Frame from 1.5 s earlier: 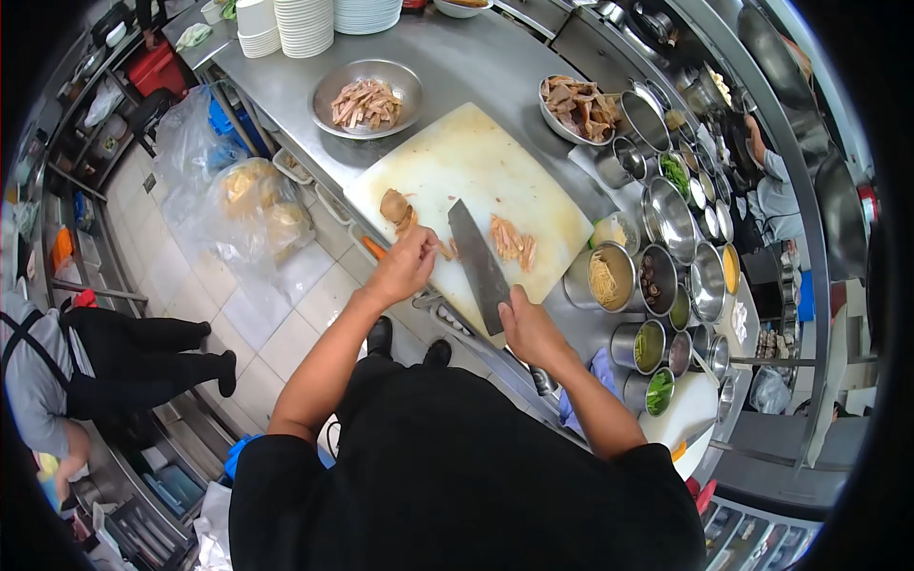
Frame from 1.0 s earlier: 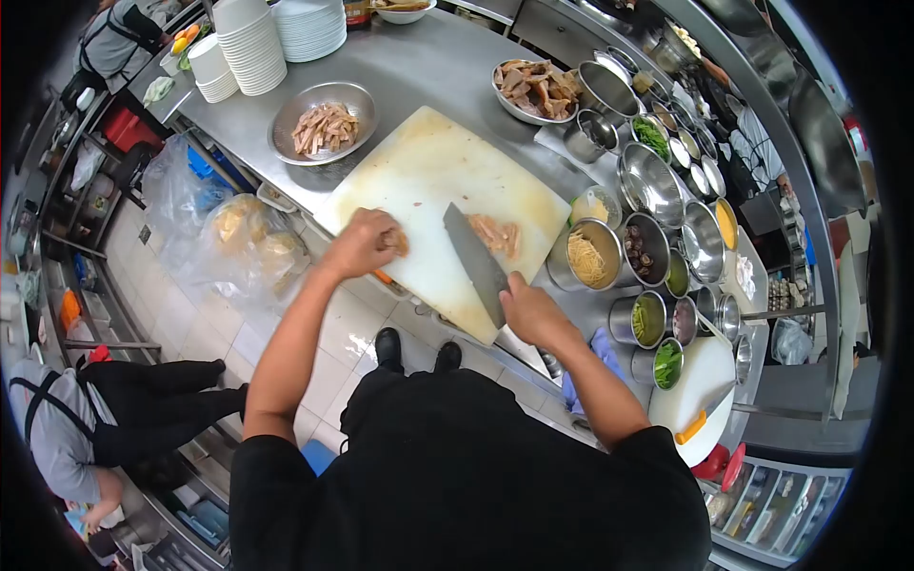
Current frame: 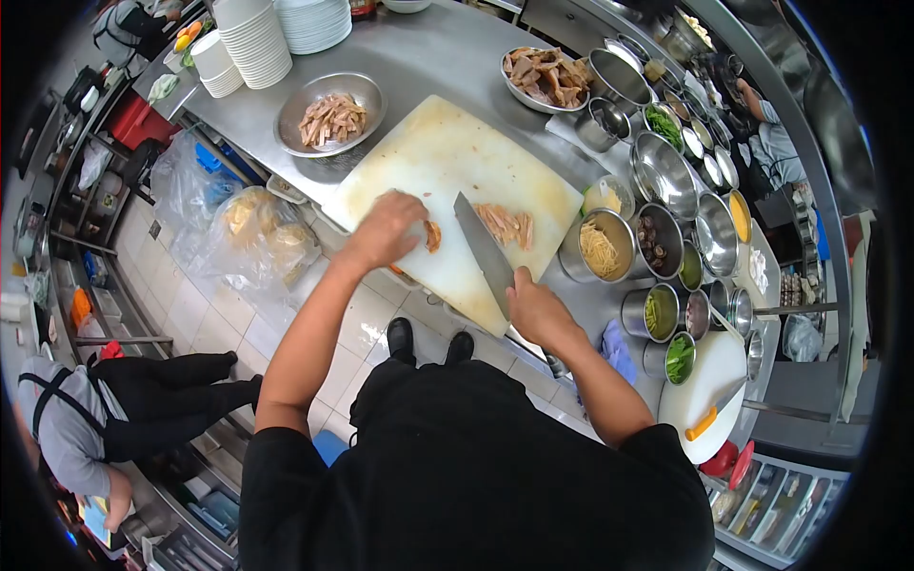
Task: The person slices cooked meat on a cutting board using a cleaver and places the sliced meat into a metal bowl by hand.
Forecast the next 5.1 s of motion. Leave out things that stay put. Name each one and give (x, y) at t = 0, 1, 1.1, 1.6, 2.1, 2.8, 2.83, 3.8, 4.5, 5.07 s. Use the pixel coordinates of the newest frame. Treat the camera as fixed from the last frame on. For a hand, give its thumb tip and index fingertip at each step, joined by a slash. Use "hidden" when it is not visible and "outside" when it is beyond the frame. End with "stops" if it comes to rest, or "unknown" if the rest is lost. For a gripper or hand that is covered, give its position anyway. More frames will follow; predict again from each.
steel cleaver: (486, 257) (478, 255) (478, 256) (478, 259) (476, 254) (504, 236) (501, 239) (483, 256) (482, 257) (475, 261)
cooked meat slice: (431, 236) (454, 250) (454, 249) (451, 250) (463, 238) (463, 238) (463, 238) hidden hidden hidden
cooked meat chunk: (386, 212) (386, 212) (386, 212) (386, 212) (395, 214) (427, 221) (426, 222) (432, 230) (446, 253) (455, 256)
left hand: (416, 236)/(424, 215) (446, 245)/(448, 239) (448, 245)/(450, 239) (444, 245)/(448, 238) (398, 218)/(398, 207) (425, 215)/(420, 209) (424, 217)/(417, 210) (439, 236)/(434, 222) (445, 265)/(449, 244) (446, 254)/(449, 249)
right hand: (509, 290)/(522, 288) (521, 298)/(522, 291) (526, 294)/(525, 286) (512, 290)/(522, 287) (506, 293)/(519, 289) (522, 273)/(527, 275) (520, 274)/(525, 277) (508, 291)/(519, 289) (506, 291)/(518, 290) (523, 310)/(521, 300)

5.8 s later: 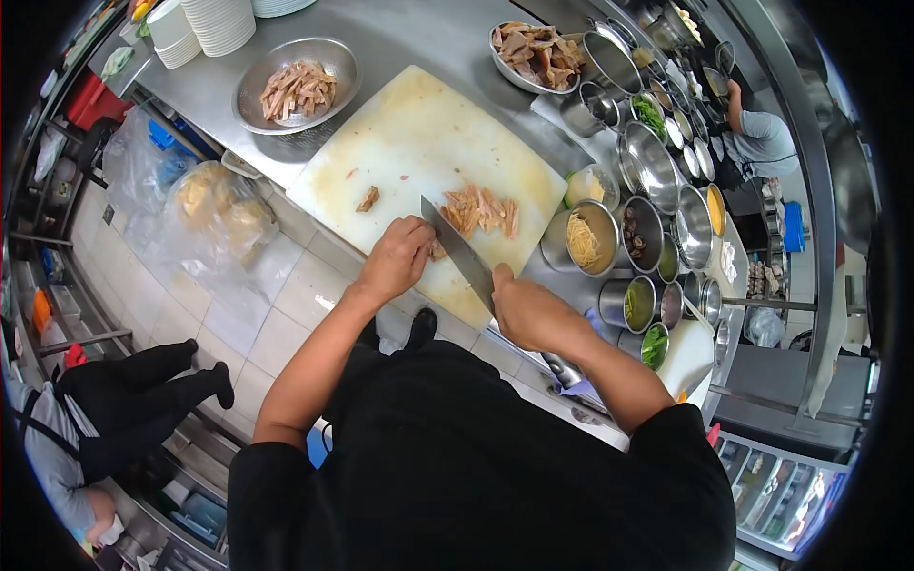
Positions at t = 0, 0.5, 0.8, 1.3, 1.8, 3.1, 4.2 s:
steel cleaver: (461, 254) (460, 255) (460, 263) (453, 260) (455, 262) (459, 264) (455, 283)
left hand: (426, 244)/(431, 235) (424, 248)/(430, 240) (424, 246)/(429, 238) (421, 246)/(427, 239) (419, 245)/(428, 236) (418, 245)/(425, 236) (342, 191)/(336, 185)
right hand: (509, 306)/(510, 292) (495, 297)/(500, 288) (491, 304)/(505, 299) (479, 304)/(492, 298) (498, 313)/(498, 299) (503, 307)/(507, 295) (490, 317)/(498, 307)

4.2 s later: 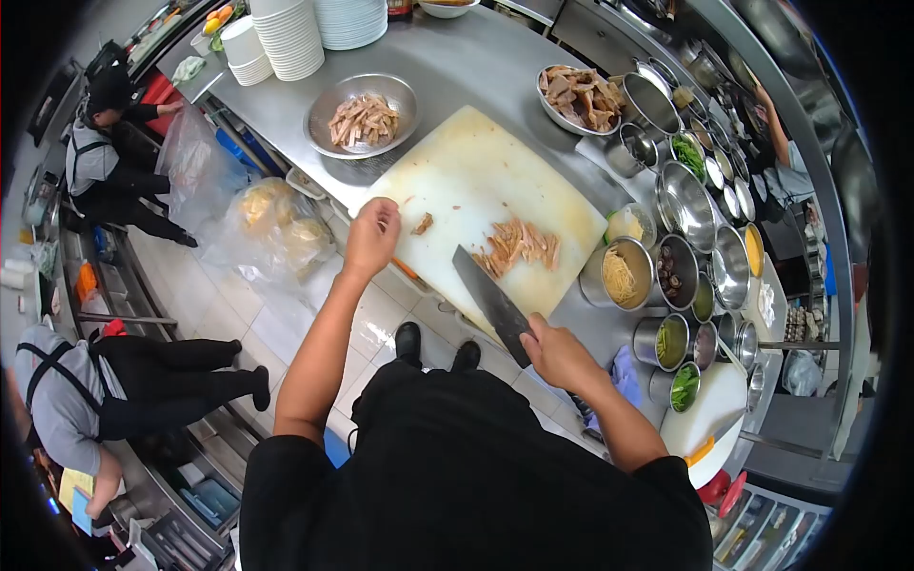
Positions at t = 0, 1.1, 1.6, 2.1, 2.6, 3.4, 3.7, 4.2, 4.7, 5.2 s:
steel cleaver: (494, 304) (500, 276) (497, 276) (493, 276) (487, 281) (553, 250) (562, 254) (549, 286) (481, 222) (464, 137)
pile of sliced meat strips: (520, 246) (520, 246) (520, 246) (520, 246) (520, 246) (520, 246) (526, 240) (546, 248) (473, 166) (368, 117)
small cooked meat piece: (423, 224) (472, 263) (472, 265) (463, 267) (463, 269) hidden hidden hidden hidden hidden
left hand: (399, 214)/(394, 208) (466, 262)/(471, 256) (465, 257)/(470, 252) (452, 268)/(455, 261) (453, 267)/(459, 262) (480, 281)/(457, 242) (539, 254)/(508, 206) (561, 265)/(553, 236) (488, 172)/(477, 153) (370, 74)/(367, 72)
right hand: (523, 337)/(531, 330) (531, 315)/(537, 312) (537, 324)/(535, 309) (520, 317)/(529, 313) (533, 331)/(530, 317) (573, 298)/(579, 295) (583, 304)/(586, 292) (549, 312)/(548, 311) (486, 243)/(490, 247) (473, 165)/(474, 169)

